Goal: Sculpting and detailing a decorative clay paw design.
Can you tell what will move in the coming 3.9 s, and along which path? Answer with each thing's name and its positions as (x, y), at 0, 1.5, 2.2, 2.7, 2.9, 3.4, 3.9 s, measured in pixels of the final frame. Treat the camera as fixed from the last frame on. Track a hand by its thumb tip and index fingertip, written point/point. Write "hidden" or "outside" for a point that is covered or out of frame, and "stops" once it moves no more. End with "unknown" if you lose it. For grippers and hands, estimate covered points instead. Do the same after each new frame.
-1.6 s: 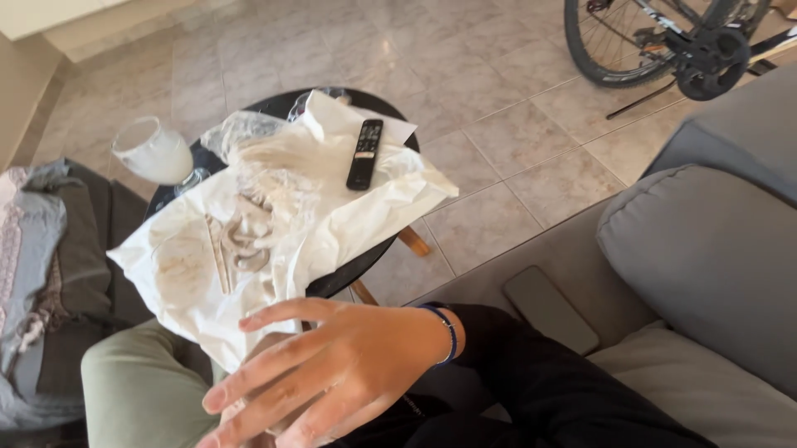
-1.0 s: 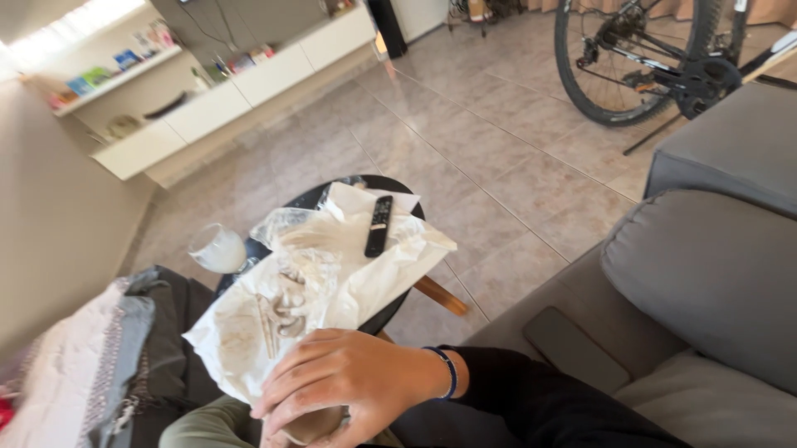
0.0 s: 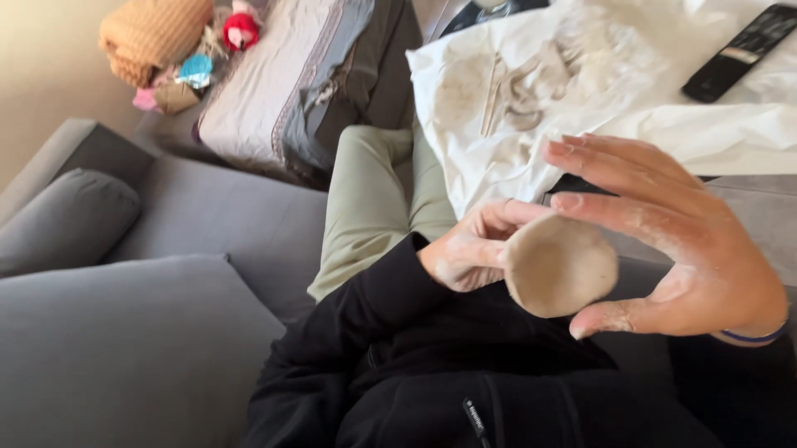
small clay bowl with paw design: (560, 265) (485, 306) (437, 208) (492, 149) (534, 117) (586, 87) (582, 91)
clump of clay scraps: (536, 87) (536, 87) (536, 87) (536, 87) (536, 87) (536, 87) (444, 160)
left hand: (505, 253)/(553, 229) (442, 306)/(486, 270) (422, 224)/(437, 204) (405, 217)/(437, 194) (407, 211)/(440, 185) (457, 170)/(460, 124) (454, 170)/(451, 150)
right hand: (574, 337)/(557, 200) (489, 427)/(445, 282) (439, 281)/(424, 214) (528, 131)/(496, 131) (577, 90)/(542, 99) (658, 75)/(607, 65) (653, 83)/(606, 66)

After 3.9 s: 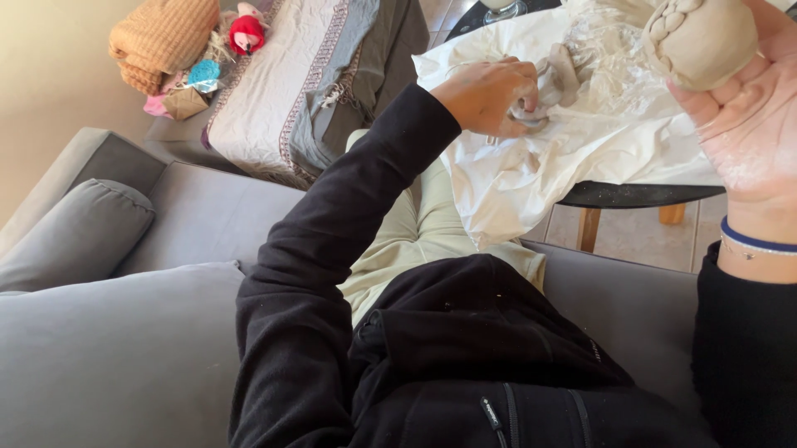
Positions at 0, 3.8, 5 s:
small clay bowl with paw design: (702, 40) (516, 129) hidden
clump of clay scraps: (545, 90) (418, 22) (550, 13)
left hand: (526, 131)/(525, 109) outside (551, 58)/(569, 10)
right hand: outside/(742, 7) (501, 169)/(524, 161) (633, 61)/(605, 30)

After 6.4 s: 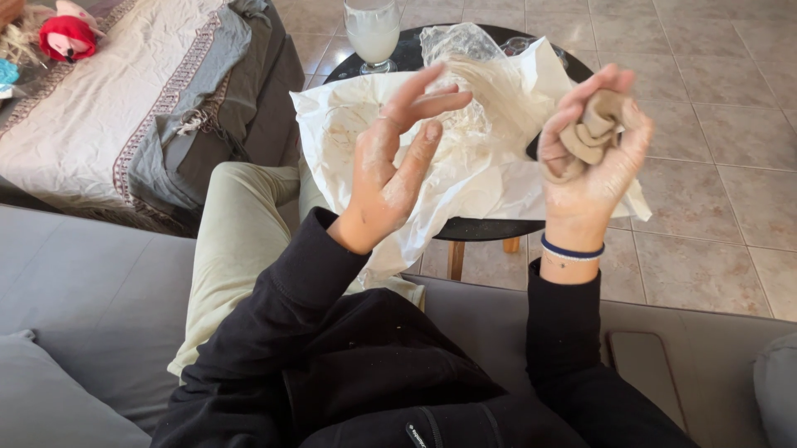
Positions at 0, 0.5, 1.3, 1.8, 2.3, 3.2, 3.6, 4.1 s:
clump of clay scraps: (590, 132) (534, 155) (730, 116) (698, 125) (653, 122) (557, 121) (534, 143) (555, 129)
left hand: (435, 125)/(432, 73) (448, 128)/(463, 107) (557, 140)/(600, 101) (549, 176)/(553, 173) (558, 164)/(553, 166) (516, 143)/(519, 122) (509, 167)/(532, 130) (486, 152)/(532, 106)
right hand: (633, 104)/(634, 82) (565, 116)/(526, 152) (790, 136)/(759, 99) (748, 114)/(750, 80) (700, 108)/(697, 66) (615, 90)/(573, 70) (571, 105)/(513, 81) (581, 95)/(571, 71)

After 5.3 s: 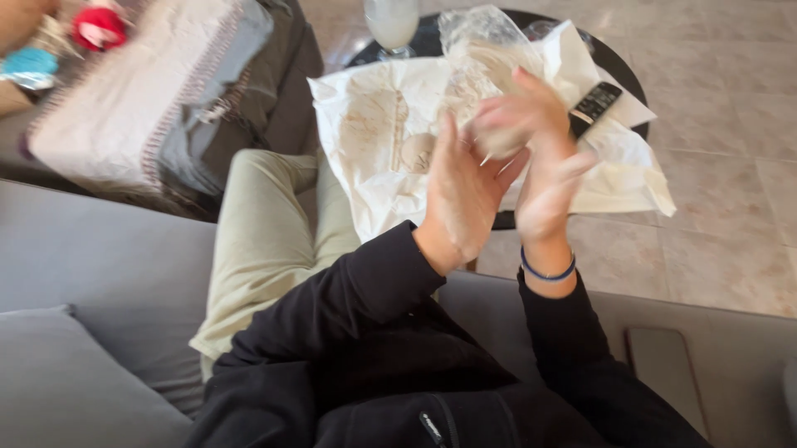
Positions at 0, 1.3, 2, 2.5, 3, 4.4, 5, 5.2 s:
clump of clay scraps: (501, 134) (587, 155) (523, 168) (480, 176) (474, 178) hidden (520, 188) (485, 180)
left hand: (443, 115)/(499, 106) (450, 96)/(545, 120) (412, 123)/(496, 101) (419, 111)/(513, 97) (458, 104)/(490, 174) (442, 142)/(446, 84) (454, 106)/(531, 87) (460, 108)/(534, 90)
right hand: (627, 157)/(514, 129) (553, 122)/(560, 97) (675, 129)/(592, 174) (493, 194)/(505, 127) (630, 134)/(683, 73) (534, 164)/(505, 175) (546, 184)/(529, 166) (484, 192)/(511, 139)

